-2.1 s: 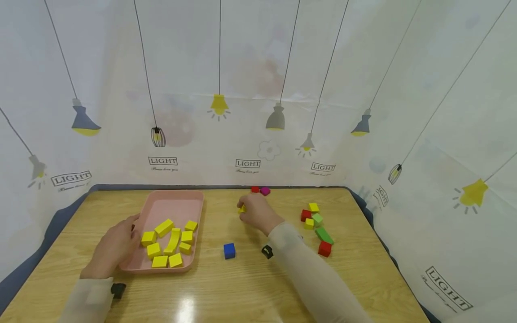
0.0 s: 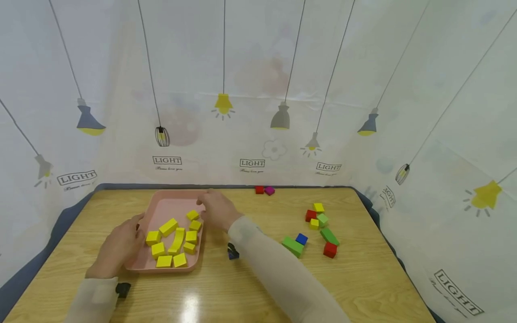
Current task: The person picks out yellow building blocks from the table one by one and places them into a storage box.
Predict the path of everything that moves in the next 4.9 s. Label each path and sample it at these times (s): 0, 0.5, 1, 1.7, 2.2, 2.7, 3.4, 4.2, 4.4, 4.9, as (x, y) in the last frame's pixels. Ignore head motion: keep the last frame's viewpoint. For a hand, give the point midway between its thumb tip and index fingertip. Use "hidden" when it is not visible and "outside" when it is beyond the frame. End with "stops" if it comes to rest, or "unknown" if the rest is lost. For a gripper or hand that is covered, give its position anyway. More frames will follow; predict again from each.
yellow square block: (318, 207) (318, 207) (318, 207) hidden hidden (317, 206) (314, 204) (298, 199) (291, 198) (272, 199)
right hand: (203, 207) (235, 200) (268, 196) (304, 197) (312, 202) (312, 205) (309, 203) (294, 198) (288, 198) (269, 199)

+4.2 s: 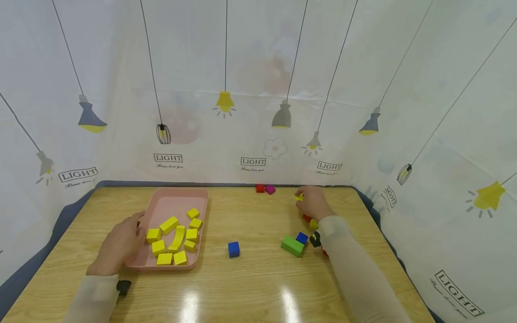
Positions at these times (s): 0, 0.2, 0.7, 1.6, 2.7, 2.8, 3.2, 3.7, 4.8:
yellow square block: (299, 198) (292, 197) (273, 198) (227, 202) (182, 217) (185, 223) stops
right hand: (295, 197) (288, 197) (269, 198) (227, 203) (184, 215) (185, 214) (191, 211) (211, 207) (275, 211)

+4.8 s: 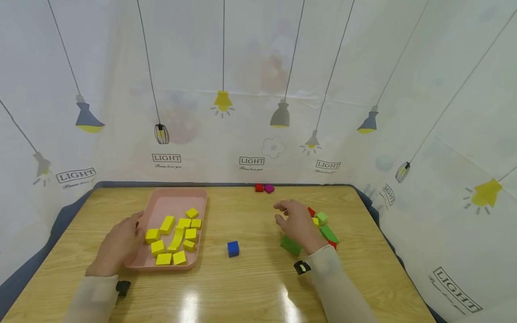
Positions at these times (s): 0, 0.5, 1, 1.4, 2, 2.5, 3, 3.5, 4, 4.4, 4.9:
small yellow cube: (316, 221) (316, 221) (316, 221) (314, 221) (313, 223) (312, 224) (312, 223) (311, 222) (305, 220) (294, 223) (273, 225)
right hand: (274, 210) (302, 211) (308, 216) (308, 218) (307, 220) (307, 220) (306, 221) (305, 219) (300, 217) (290, 220) (269, 223)

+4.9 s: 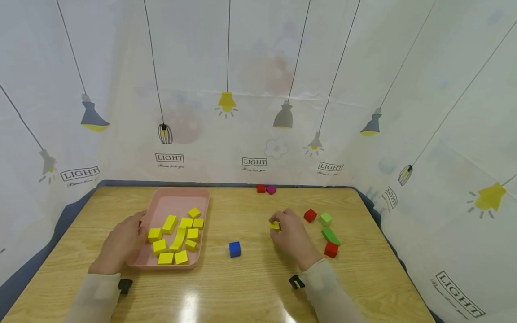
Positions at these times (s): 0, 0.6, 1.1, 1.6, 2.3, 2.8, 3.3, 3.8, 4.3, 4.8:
small yellow cube: (275, 226) (241, 231) (217, 235) (183, 243) (155, 250) (150, 253) (146, 256) (148, 258) stops
right hand: (270, 224) (239, 229) (216, 235) (185, 241) (157, 249) (153, 252) (147, 255) (148, 256) (155, 252) (179, 243)

